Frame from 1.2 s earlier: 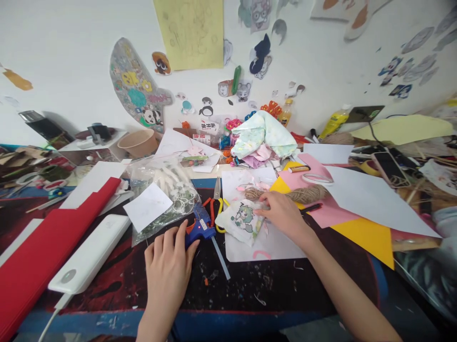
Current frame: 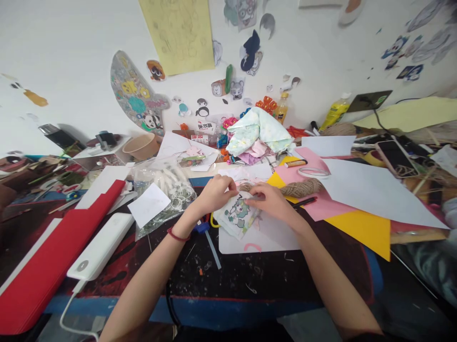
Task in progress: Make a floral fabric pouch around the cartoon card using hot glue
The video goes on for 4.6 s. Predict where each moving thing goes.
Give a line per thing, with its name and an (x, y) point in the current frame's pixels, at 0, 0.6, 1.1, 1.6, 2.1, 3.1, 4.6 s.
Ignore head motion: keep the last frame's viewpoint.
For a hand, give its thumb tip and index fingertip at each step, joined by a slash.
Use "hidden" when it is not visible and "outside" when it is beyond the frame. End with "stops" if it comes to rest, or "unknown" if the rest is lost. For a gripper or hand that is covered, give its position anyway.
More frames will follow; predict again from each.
floral fabric pouch with cartoon card: (237, 215) (265, 200) (266, 221) (264, 221) (264, 225) (242, 182) (210, 138)
left hand: (238, 192)/(235, 193) (245, 201)/(253, 198) (267, 245)/(268, 229) (254, 246)/(263, 236) (250, 240)/(255, 242) (237, 176)/(236, 180) (193, 118)/(199, 132)
right hand: (245, 200)/(248, 199) (283, 199)/(276, 193) (275, 253)/(266, 229) (266, 256)/(261, 231) (273, 255)/(258, 238) (253, 174)/(256, 177) (216, 129)/(226, 138)

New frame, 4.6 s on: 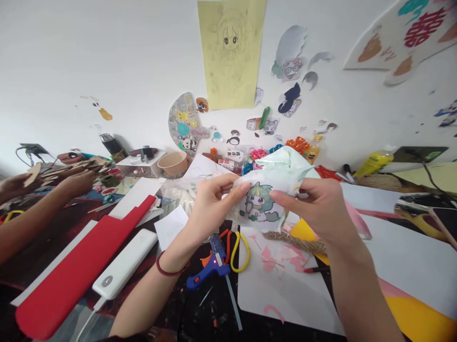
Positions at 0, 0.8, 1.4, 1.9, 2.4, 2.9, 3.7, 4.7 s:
blue hot glue gun: (216, 258) (216, 258) (199, 249) (184, 242) (197, 229) (204, 234) (191, 230) (193, 231)
floral fabric pouch with cartoon card: (262, 200) (251, 199) (243, 199) (222, 228) (224, 244) (229, 245) (224, 250) (226, 252)
left hand: (252, 183)/(251, 191) (203, 269)/(197, 257) unknown
right hand: (269, 192)/(275, 199) (259, 189)/(267, 196) (249, 191)/(263, 202) (223, 221)/(236, 229) (220, 241)/(229, 249) (229, 240)/(229, 237) (230, 242)/(229, 239) (228, 253)/(231, 249)

